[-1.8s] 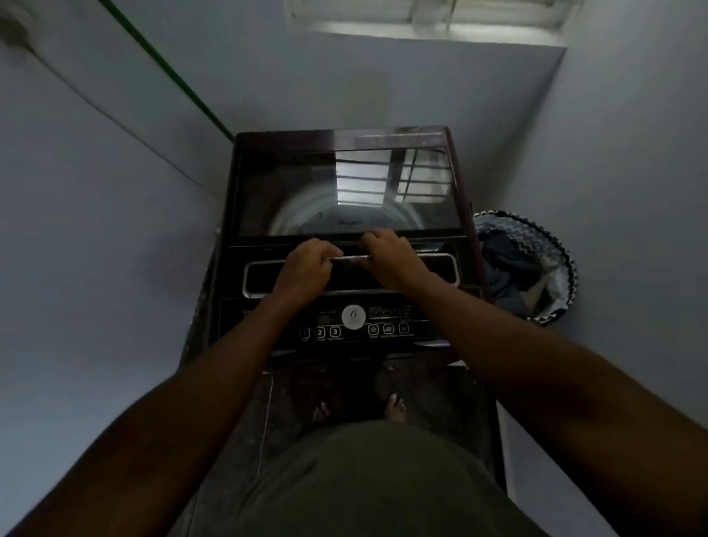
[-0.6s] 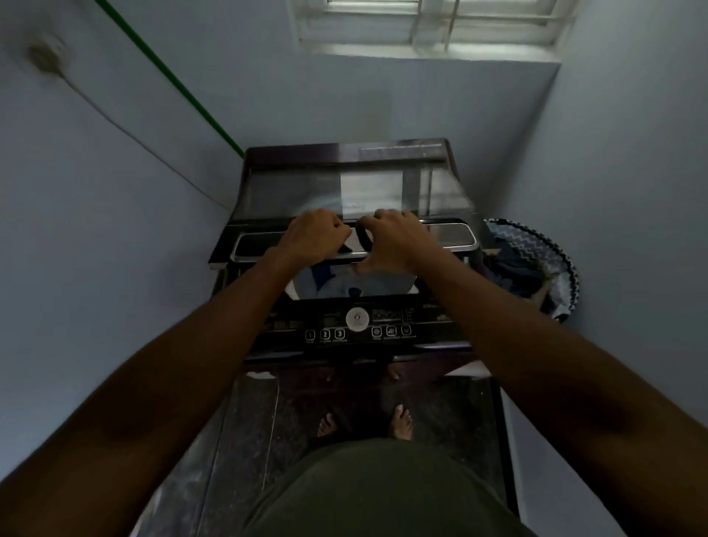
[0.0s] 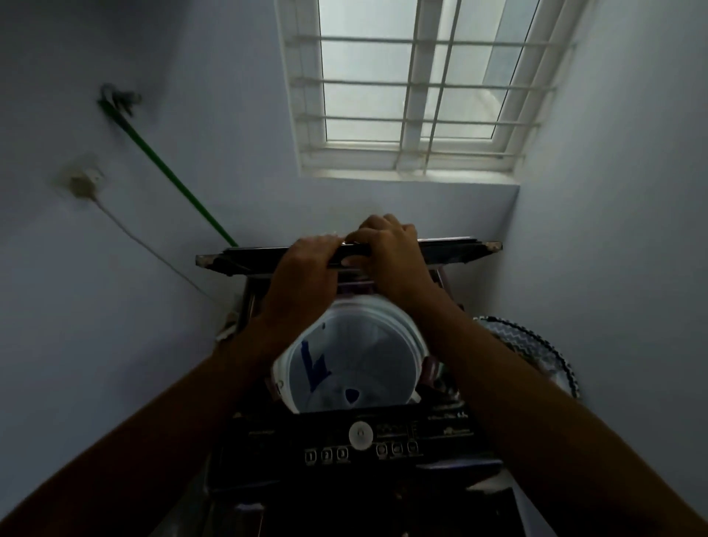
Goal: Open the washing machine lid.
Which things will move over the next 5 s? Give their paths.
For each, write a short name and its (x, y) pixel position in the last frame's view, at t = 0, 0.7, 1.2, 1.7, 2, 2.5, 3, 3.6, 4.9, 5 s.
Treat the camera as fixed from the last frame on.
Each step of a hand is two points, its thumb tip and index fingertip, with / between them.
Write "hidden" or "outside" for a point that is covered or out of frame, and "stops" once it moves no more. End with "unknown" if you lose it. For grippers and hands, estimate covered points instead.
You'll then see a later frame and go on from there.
glass washing machine lid: (348, 266) (345, 235) (348, 214) (346, 208) stops
left hand: (326, 263)/(336, 235) (331, 211)/(333, 157) (335, 183)/(330, 134) (333, 174)/(329, 128) (333, 171)/(329, 127) (334, 169)/(329, 126) (337, 172)/(330, 128) (331, 180)/(329, 135) (321, 185)/(324, 185) (332, 196)/(335, 197)
right hand: (346, 259)/(348, 240) (354, 200)/(347, 155) (346, 182)/(344, 131) (345, 176)/(343, 126) (343, 175)/(345, 127) (345, 175)/(344, 126) (342, 171)/(344, 127) (345, 176)/(346, 133) (351, 184)/(352, 193) (360, 194)/(360, 201)

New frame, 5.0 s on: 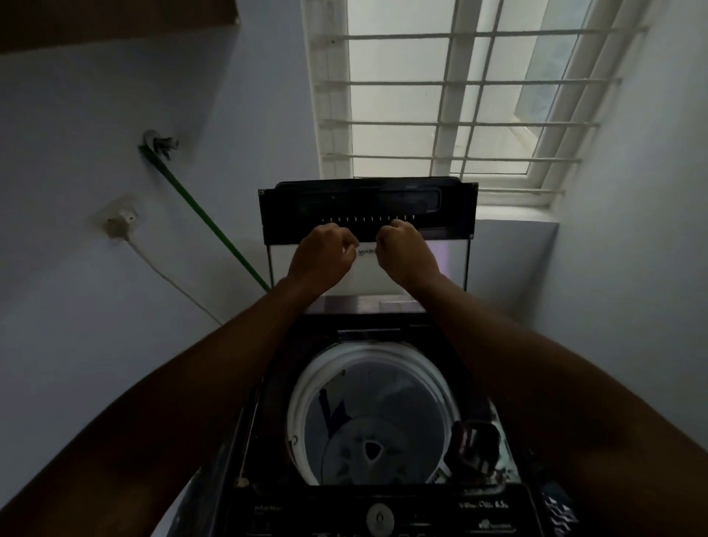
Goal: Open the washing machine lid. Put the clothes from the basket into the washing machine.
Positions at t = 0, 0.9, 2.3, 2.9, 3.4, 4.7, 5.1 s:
dark gray striped garment: hidden (552, 463) (537, 452) (557, 403) (572, 383) (427, 376) (470, 427)
left hand: (352, 245)/(356, 245) (543, 421)/(532, 435) (544, 414)/(541, 411) (549, 385)/(543, 355) (587, 361)/(576, 342) (402, 375)/(395, 357) (481, 386)/(482, 383)
right hand: (382, 241)/(382, 248) (558, 421)/(561, 423) (544, 428)/(547, 403) (577, 365)/(565, 355) (574, 407)/(566, 387) (410, 395)/(412, 382) (489, 371)/(496, 353)

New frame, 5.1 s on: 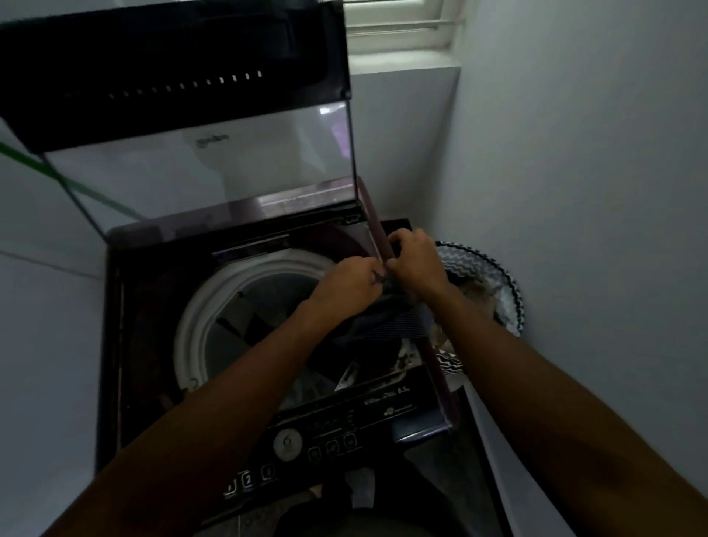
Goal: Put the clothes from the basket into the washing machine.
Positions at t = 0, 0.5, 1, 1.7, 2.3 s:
dark gray striped garment: (376, 321) (378, 308) (305, 323) (321, 337) (321, 337)
left hand: (378, 285)/(379, 280) (380, 299)/(378, 254) (296, 307)/(273, 270) (332, 285)/(336, 259) (466, 290)/(470, 278)
right hand: (387, 263)/(394, 242) (386, 266)/(395, 257) (287, 295)/(269, 278) (334, 273)/(330, 277) (468, 280)/(465, 285)

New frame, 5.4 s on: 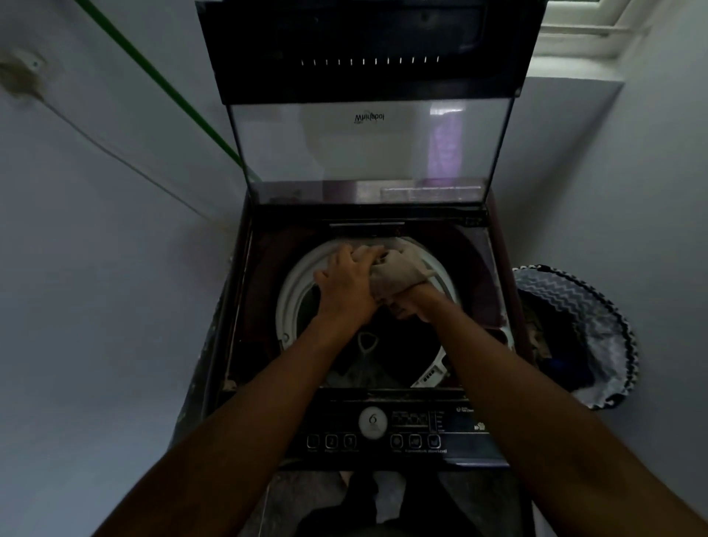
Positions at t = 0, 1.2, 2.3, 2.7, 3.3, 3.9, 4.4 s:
beige garment: (396, 272) hidden (413, 294) (413, 294) (413, 294) hidden hidden
brown garment: (535, 335) (535, 335) (541, 323) (586, 319) (574, 311) (628, 285) (595, 303)
left hand: (388, 296)/(379, 251) (556, 300)/(561, 294) (532, 325)/(527, 302) (560, 313)/(553, 315) (570, 299)/(569, 269) (580, 263)/(592, 296) (613, 294)/(610, 284)
right hand: (381, 291)/(383, 288) (559, 301)/(552, 299) (552, 323)/(551, 319) (617, 305)/(604, 291) (576, 309)/(573, 305) (663, 290)/(634, 273) (598, 298)/(573, 297)

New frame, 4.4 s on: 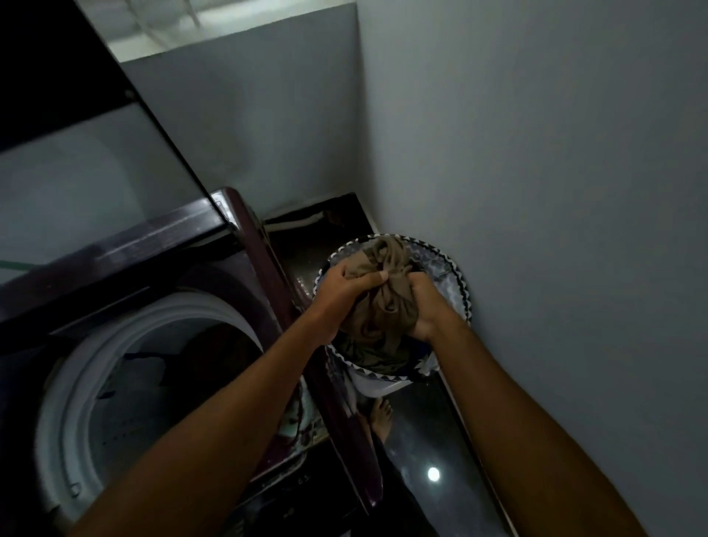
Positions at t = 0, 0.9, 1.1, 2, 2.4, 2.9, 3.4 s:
brown garment: (379, 290) (151, 345) (121, 384) hidden hidden hidden hidden
left hand: (386, 278)/(384, 265) (145, 337)/(132, 326) (118, 379)/(102, 357) (152, 371)/(157, 353) (265, 318)/(266, 290) (372, 296)/(369, 283) (375, 304)/(371, 296)
right hand: (385, 279)/(368, 284) (164, 348)/(138, 352) (139, 389)/(124, 380) (151, 360)/(138, 355) (273, 289)/(265, 279) (374, 278)/(364, 279) (383, 305)/(385, 307)

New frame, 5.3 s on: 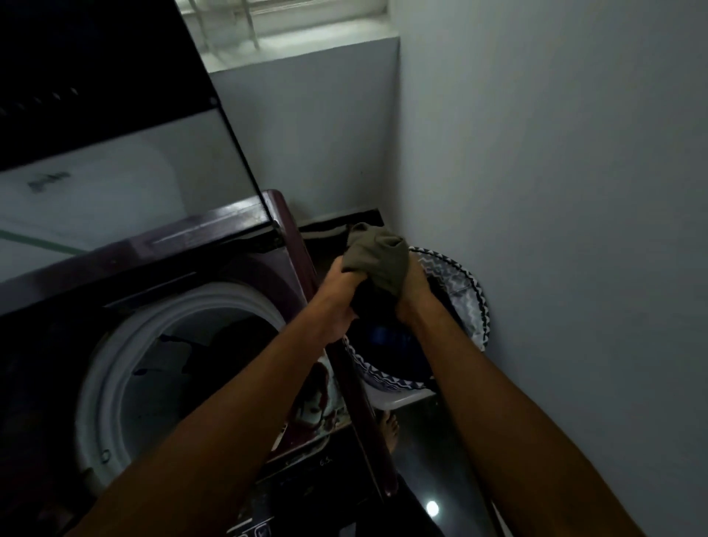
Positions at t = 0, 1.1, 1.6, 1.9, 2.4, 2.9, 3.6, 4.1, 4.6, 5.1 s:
olive green garment: (376, 260) (189, 312) (148, 373) hidden hidden hidden hidden hidden hidden hidden
blue garment: (387, 338) (387, 338) (387, 338) (387, 338) (387, 338) (387, 338) (387, 338) (410, 336) (418, 335) (422, 309)
left hand: (375, 267)/(374, 253) (184, 312)/(174, 296) (135, 369)/(142, 353) (163, 366)/(169, 341) (263, 315)/(273, 295) (360, 307)/(369, 287) (401, 305)/(401, 292) (402, 326)/(398, 309) (406, 325)/(404, 309) (412, 322)/(397, 278)
right hand: (388, 253)/(376, 253) (212, 312)/(193, 327) (177, 349)/(179, 347) (191, 349)/(179, 347) (300, 289)/(288, 283) (400, 298)/(389, 293) (438, 309)/(436, 314) (415, 331)/(425, 321) (436, 332)/(437, 332) (440, 267)/(435, 280)

